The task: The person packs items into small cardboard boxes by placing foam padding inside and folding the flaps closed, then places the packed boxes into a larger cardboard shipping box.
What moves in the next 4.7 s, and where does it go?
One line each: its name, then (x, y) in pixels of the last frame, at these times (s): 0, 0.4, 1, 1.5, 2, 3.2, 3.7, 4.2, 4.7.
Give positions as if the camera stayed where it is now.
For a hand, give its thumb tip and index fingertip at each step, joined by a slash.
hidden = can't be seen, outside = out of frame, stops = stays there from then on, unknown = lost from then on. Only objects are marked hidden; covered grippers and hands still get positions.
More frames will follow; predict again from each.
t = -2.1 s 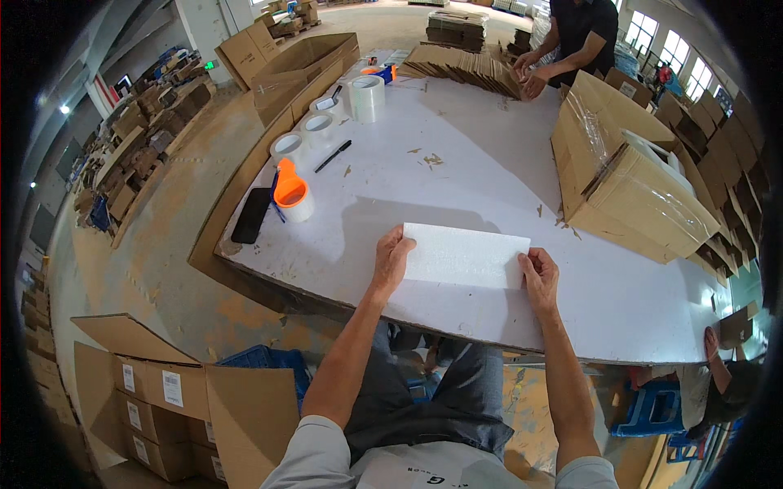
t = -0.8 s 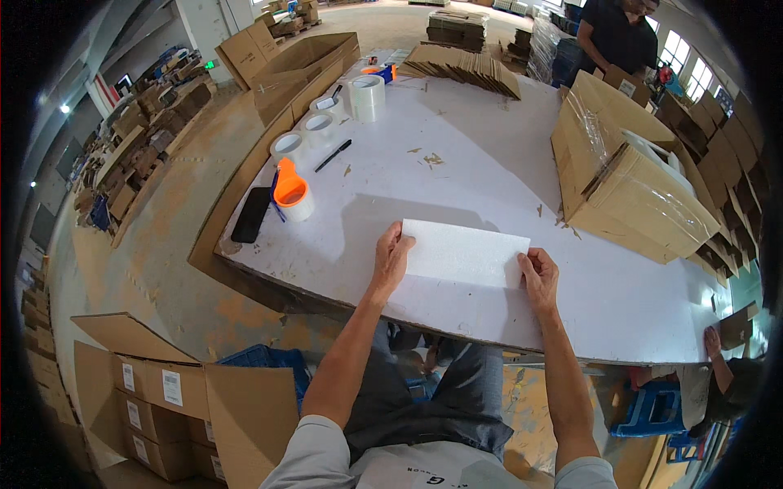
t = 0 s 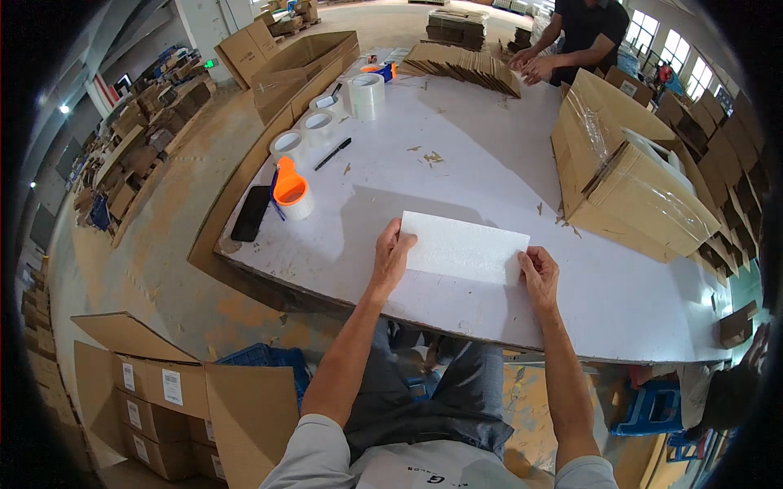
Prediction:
left hand: (413, 235)/(415, 229) (419, 239)/(418, 228) (423, 233)/(422, 231) (421, 230)/(418, 235) (423, 230)/(418, 238) (423, 231)/(419, 234) (419, 231)/(418, 231) (401, 226)/(401, 220) (398, 230)/(399, 218)

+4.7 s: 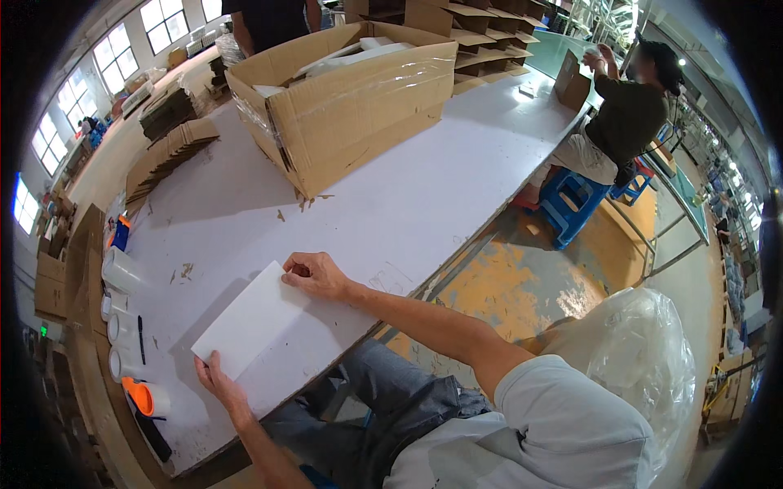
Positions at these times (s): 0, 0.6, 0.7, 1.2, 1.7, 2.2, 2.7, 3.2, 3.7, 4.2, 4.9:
white foam sheet: (251, 320) (249, 318) (250, 320) (251, 313) (254, 316) (252, 316) (252, 313) (254, 314) (260, 305) (254, 314) (254, 315)
right hand: (285, 278)/(288, 274) (286, 278)/(289, 273) (286, 277)/(290, 272) (291, 272)/(295, 269) (293, 271)/(297, 267) (292, 271)/(295, 269) (292, 267)/(296, 265) stops

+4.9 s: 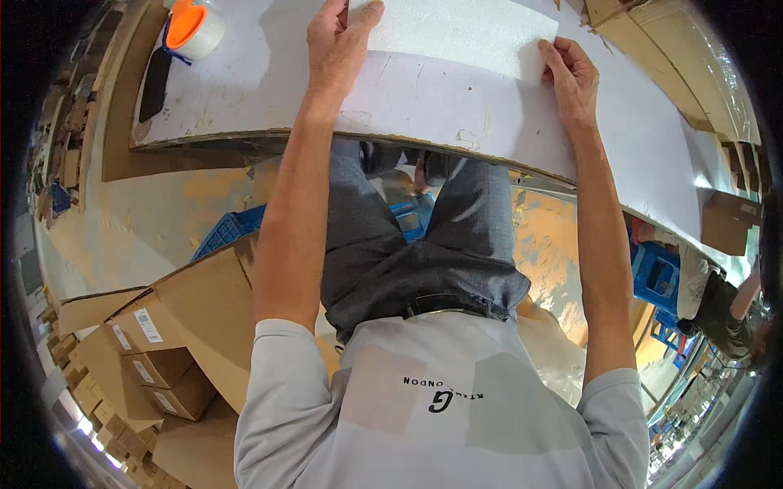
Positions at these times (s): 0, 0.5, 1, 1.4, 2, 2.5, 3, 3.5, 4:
white foam sheet: (454, 31) (455, 30) (455, 29) (455, 30) (455, 34) (454, 30) (447, 31) (436, 28) (423, 34)
left hand: (377, 2)/outside (379, 1)/outside (378, 0)/outside (378, 1)/outside (377, 3)/outside (374, 2)/outside (360, 15)/(357, 17) (356, 9)/(357, 9) (345, 16)/(346, 15)
right hand: (542, 43)/(540, 43) (544, 44)/(540, 43) (543, 44)/(540, 42) (544, 44)/(541, 42) (544, 46)/(541, 45) (544, 41)/(541, 40) (526, 47)/(529, 48) (592, 104)/(596, 93) (730, 210)/(749, 215)

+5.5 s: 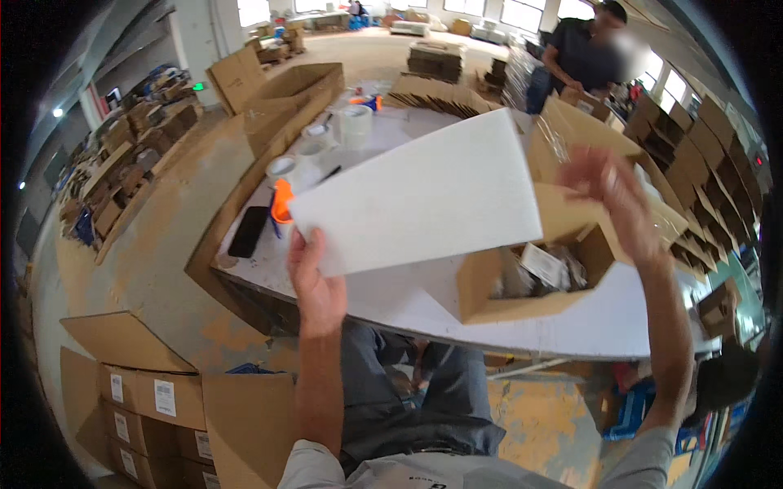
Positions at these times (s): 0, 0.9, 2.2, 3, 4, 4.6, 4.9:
white foam sheet: (422, 198) (536, 236) (502, 253) hidden hidden hidden hidden
small cardboard box with barcode label: (533, 267) (520, 268) (498, 259) (463, 264) (441, 261) (446, 260) (454, 260)
left hand: (318, 231)/(319, 208) (491, 280)/(463, 212) (456, 251)/(432, 205) (416, 247)/(418, 219) (481, 305)/(474, 294) (414, 283)/(388, 249) (414, 277)/(393, 236)
right hand: (600, 178)/(575, 155) (579, 249)/(583, 236) (602, 200)/(594, 194) (523, 289)/(523, 239) (507, 292)/(482, 225) (494, 287)/(472, 226) (491, 289)/(475, 231)

